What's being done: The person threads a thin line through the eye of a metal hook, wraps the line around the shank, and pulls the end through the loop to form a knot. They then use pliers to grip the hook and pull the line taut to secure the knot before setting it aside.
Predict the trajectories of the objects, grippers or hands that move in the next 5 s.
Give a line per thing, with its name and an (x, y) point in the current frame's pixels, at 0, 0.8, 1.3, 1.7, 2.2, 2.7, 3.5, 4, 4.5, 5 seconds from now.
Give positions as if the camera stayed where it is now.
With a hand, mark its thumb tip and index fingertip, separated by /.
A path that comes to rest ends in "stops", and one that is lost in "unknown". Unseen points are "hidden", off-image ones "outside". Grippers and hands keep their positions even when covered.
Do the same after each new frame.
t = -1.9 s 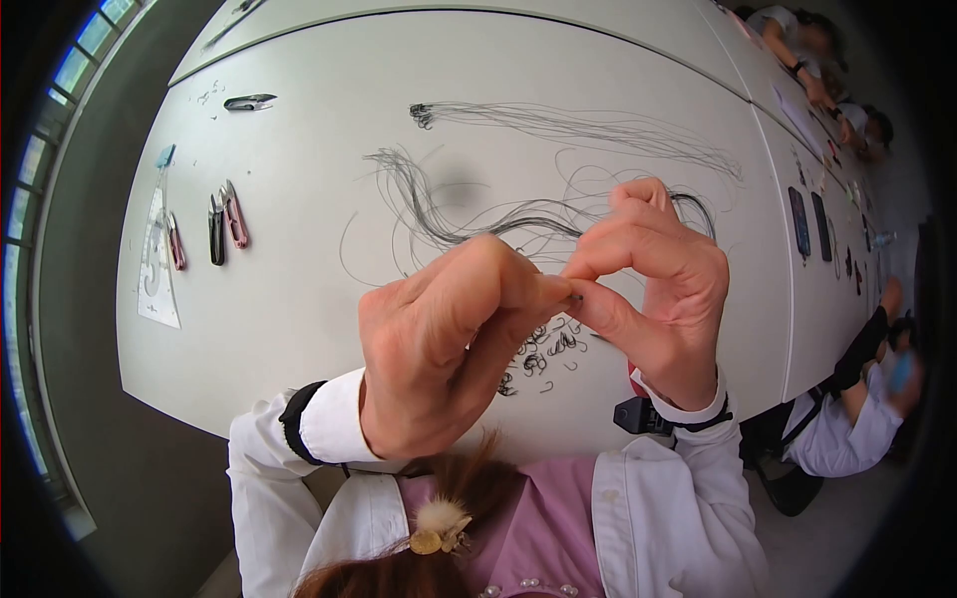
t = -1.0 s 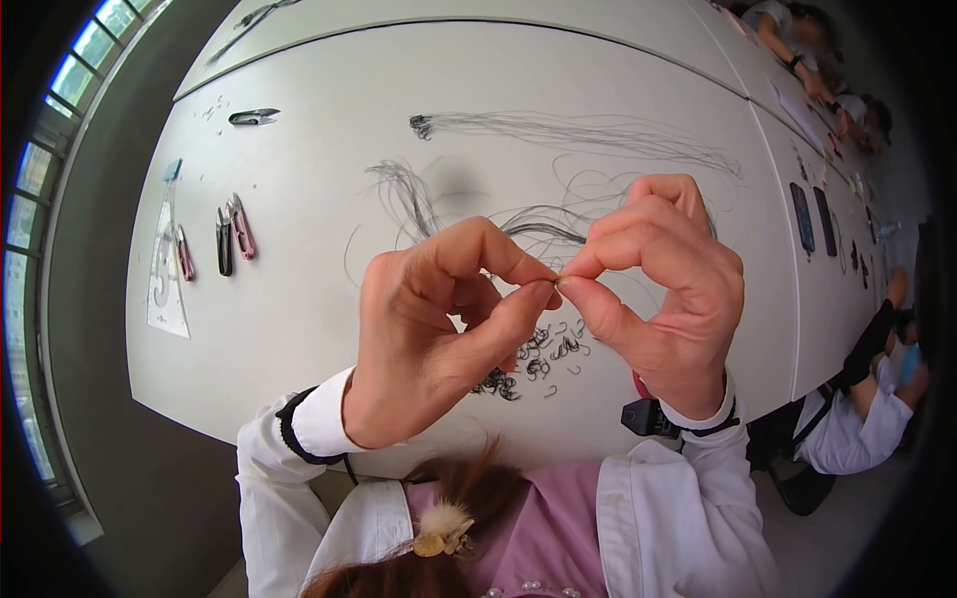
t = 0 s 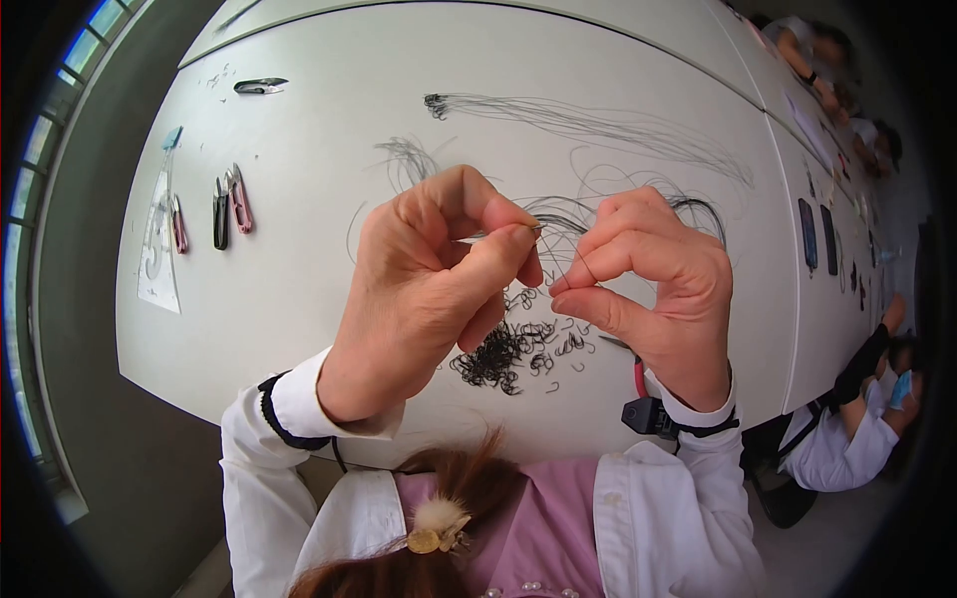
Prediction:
small metal fishing hook: (538, 226) (556, 260) (537, 232) (536, 234) (574, 281) (579, 286) (577, 286) (571, 282) (559, 261) (553, 263)
thin dark fishing line: (576, 257) (555, 269) (545, 232) (535, 256) (575, 276) (587, 267) (566, 273) (564, 269) (568, 268) (555, 270)
left hand: (522, 226)/(508, 243) (535, 261)/(524, 271) (524, 233)/(512, 249) (520, 239)/(515, 250) (544, 284)/(530, 298) (549, 294)/(537, 301) (534, 285)/(532, 292) (534, 290)/(534, 287) (523, 275)/(522, 271) (542, 265)/(528, 274)
right hand: (553, 309)/(570, 287) (573, 275)/(580, 235) (525, 308)/(545, 252) (541, 300)/(547, 280) (588, 284)/(586, 259) (600, 253)/(607, 236) (570, 275)/(578, 265) (556, 286)/(558, 268) (582, 265)/(578, 242) (573, 267)/(582, 250)

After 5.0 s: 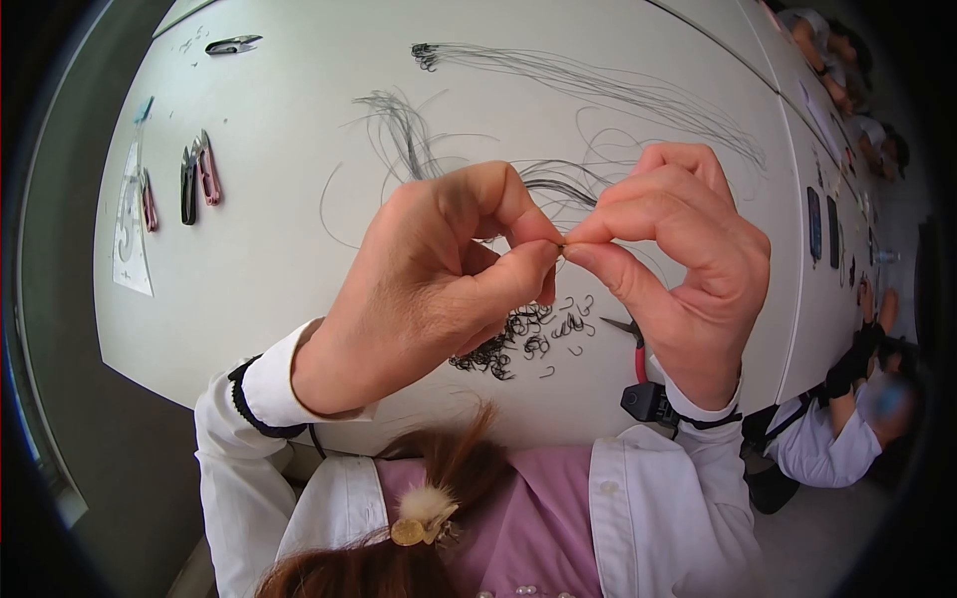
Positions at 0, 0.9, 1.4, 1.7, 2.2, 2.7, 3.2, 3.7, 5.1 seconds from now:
small metal fishing hook: (561, 247) (534, 199) (528, 196) (537, 204) (577, 269) (591, 282) (590, 279) (569, 249) (538, 208)
thin dark fishing line: (562, 256) (544, 198) (531, 227) (538, 234) (580, 267) (592, 250) (577, 251) (573, 265) (561, 216)
left hand: (548, 250)/(528, 260) (507, 198)/(512, 212) (509, 196)/(497, 216) (514, 211)/(502, 221) (538, 272)/(528, 285) (551, 275)/(537, 289) (537, 268)/(540, 273) (519, 257)/(517, 259) (514, 202)/(503, 222)
right hand: (583, 251)/(597, 233) (542, 259)/(545, 211) (578, 303)/(561, 261) (593, 315)/(564, 273) (612, 279)/(609, 265) (619, 231)/(623, 218) (587, 254)/(599, 236) (600, 224)/(598, 194) (541, 288)/(545, 266)

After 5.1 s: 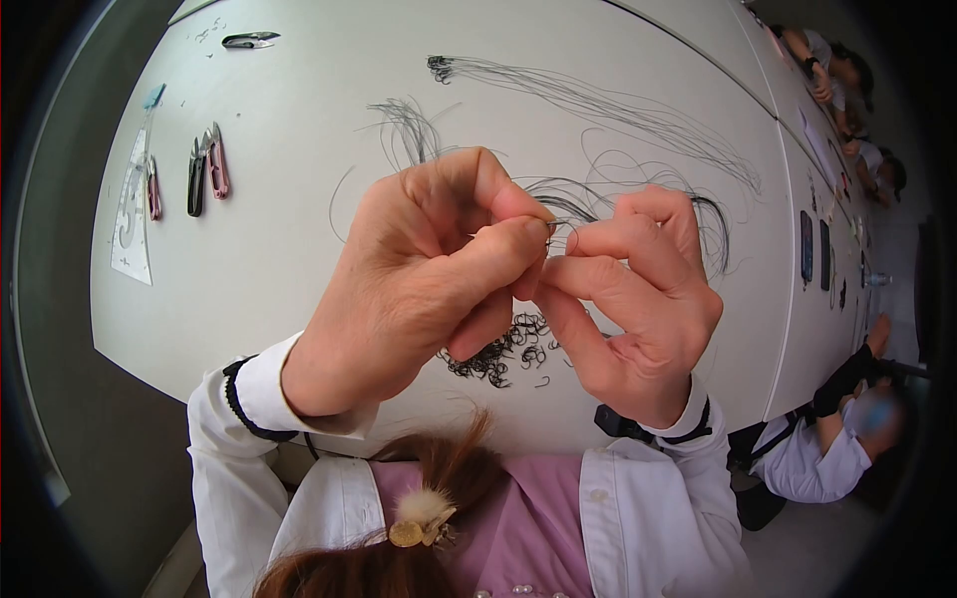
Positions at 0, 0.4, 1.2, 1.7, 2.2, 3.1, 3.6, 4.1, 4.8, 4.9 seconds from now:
small metal fishing hook: (555, 223) (552, 218) (542, 213) (522, 174) (532, 189) (551, 209) (573, 258) (581, 253) (544, 208) (537, 199)
thin dark fishing line: (573, 232) (572, 217) (545, 222) (540, 265) (543, 181) (549, 237) (576, 255) (570, 236) (548, 243) (534, 249)
left hand: (533, 217)/(522, 234) (526, 212)/(524, 228) (505, 202)/(519, 215) (497, 178)/(494, 190) (505, 191)/(497, 199) (513, 221)/(512, 224) (531, 258)/(522, 269) (522, 255)/(521, 257) (493, 222)/(498, 216) (494, 210)/(496, 209)
right hand: (547, 298)/(554, 277) (521, 291)/(537, 232) (470, 342)/(476, 277) (545, 339)/(564, 315) (547, 278)/(531, 215) (563, 274)/(563, 259) (598, 255)/(603, 228) (580, 230)/(594, 228) (553, 285)/(570, 282) (536, 308)/(554, 303)

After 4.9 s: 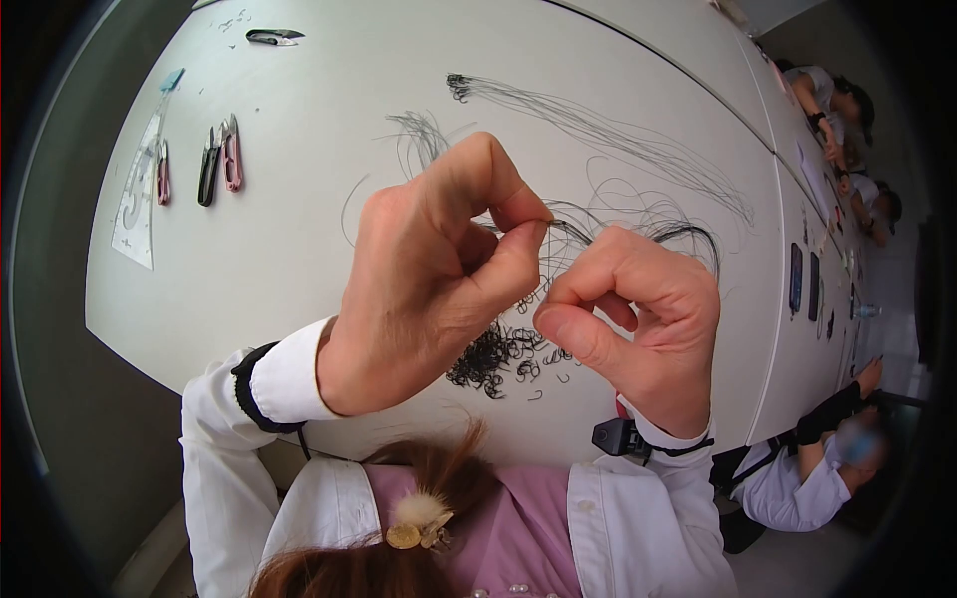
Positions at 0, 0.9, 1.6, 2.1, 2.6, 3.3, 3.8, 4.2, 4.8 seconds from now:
small metal fishing hook: (553, 221) (560, 145) (663, 234) (656, 238) (652, 241) (649, 244) (655, 236) (660, 241) (673, 249)
thin dark fishing line: (547, 266) (566, 178) (657, 213) (654, 246) (651, 248) (649, 248) (652, 245) (659, 247) (675, 249)
left hand: (514, 228)/(516, 227) (537, 154)/(528, 159) (656, 233)/(640, 232) (650, 241)/(634, 241) (648, 243)/(630, 246) (643, 248)/(625, 246) (653, 236)/(634, 238) (653, 245)/(637, 243) (671, 262)/(650, 249)
right hand: (545, 319)/(562, 316) (454, 494)/(448, 481) (675, 253)/(682, 239) (663, 253)/(670, 237) (657, 255)/(665, 234) (652, 259)/(664, 238) (658, 253)/(668, 232) (669, 259)/(677, 242) (677, 261)/(689, 250)

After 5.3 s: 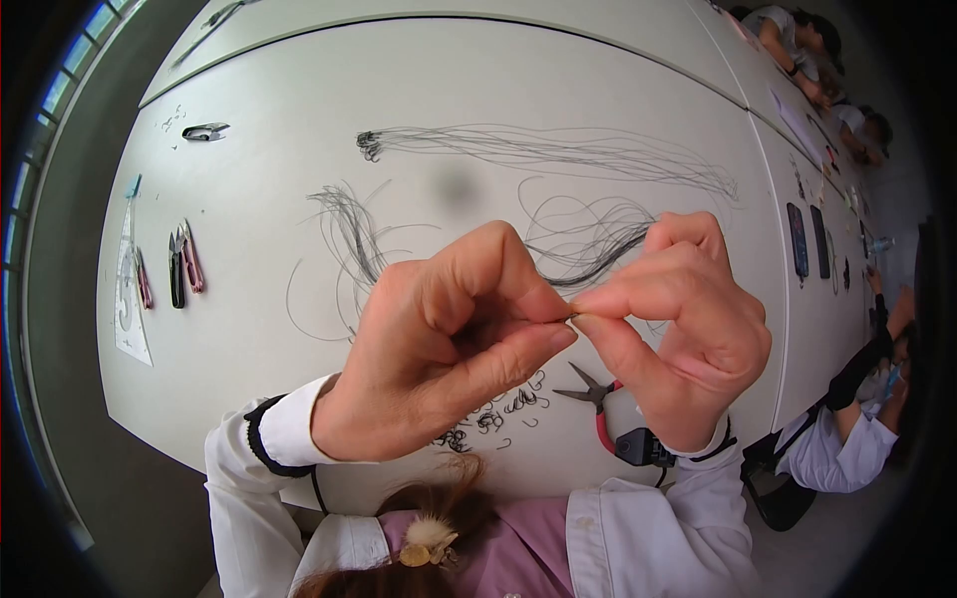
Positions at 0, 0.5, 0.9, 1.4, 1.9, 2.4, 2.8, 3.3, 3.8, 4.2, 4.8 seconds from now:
small metal fishing hook: (571, 315) (566, 310) (566, 310) (565, 315) (568, 321) (568, 326) (559, 328) (529, 295) (546, 317) (547, 321) (544, 309)
thin dark fishing line: (576, 314) (569, 308) (569, 309) (568, 314) (570, 319) (571, 324) (562, 325) (575, 326) (615, 336) (617, 334) (605, 328)
red-handled pliers: (597, 393) (597, 393) (597, 393) (597, 393) (597, 393) (597, 393) (597, 393) (597, 393) (603, 393) (648, 385) (653, 384)
left hand: (553, 346)/(520, 332) (544, 326)/(516, 321) (536, 330)/(521, 324) (535, 334)/(518, 327) (536, 331)/(526, 325) (550, 341)/(533, 327) (536, 340)/(523, 330) (496, 311)/(493, 308) (520, 331)/(511, 327) (531, 326)/(519, 325) (529, 317)/(513, 314)
right hand: (591, 317)/(597, 308) (586, 320)/(594, 308) (584, 334)/(598, 322) (584, 341)/(592, 320) (571, 336)/(584, 317) (578, 330)/(588, 326) (560, 331)/(579, 324) (617, 375)/(629, 337) (609, 424)/(622, 380) (663, 383)/(657, 379) (638, 415)/(621, 404)

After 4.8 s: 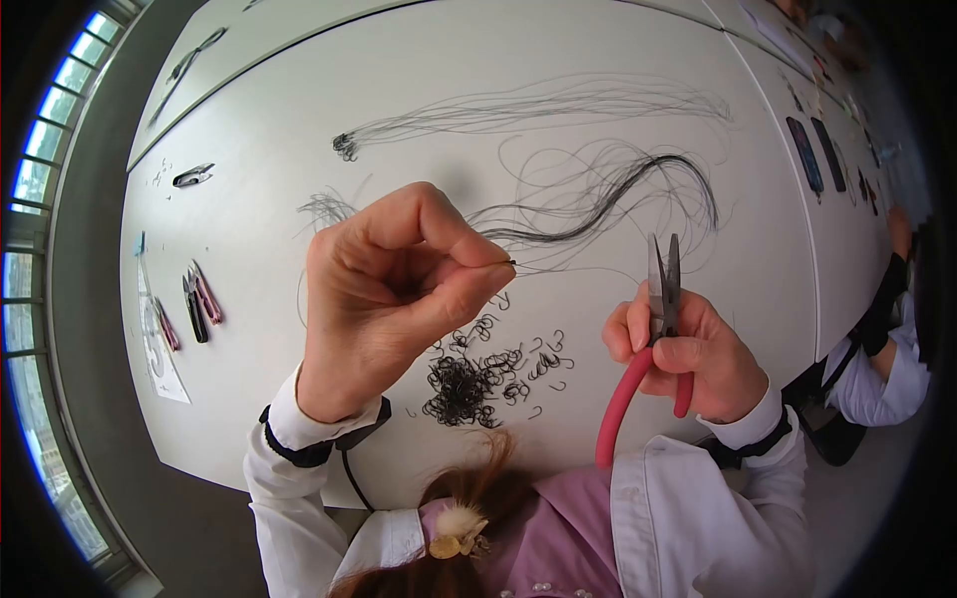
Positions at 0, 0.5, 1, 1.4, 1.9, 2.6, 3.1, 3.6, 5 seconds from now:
small metal fishing hook: (511, 263) (489, 247) (462, 228) (464, 225) (484, 250) (494, 261) (491, 260) (494, 266) (494, 273)
thin dark fishing line: (583, 271) (549, 268) (552, 273) (538, 274) (556, 277) (516, 279) (508, 276) (513, 265) (525, 265)
red-handled pliers: (662, 326) (640, 267) (663, 249) (628, 289) (653, 301) (630, 260) (625, 256) (623, 259) (639, 258)
left hand: (499, 274)/(479, 274) (492, 265)/(449, 262) (460, 245)/(417, 253) (455, 241)/(417, 249) (482, 270)/(438, 271) (499, 280)/(451, 281) (496, 280)/(448, 281) (481, 282)/(458, 283) (482, 299)/(450, 298)
right hand: (650, 363)/(632, 353) (684, 330)/(582, 217) (648, 307)/(610, 225) (613, 316)/(599, 286) (636, 296)/(646, 251) (624, 234)/(651, 218) (623, 241)/(645, 226) (624, 247)/(642, 236) (652, 248)/(666, 237)

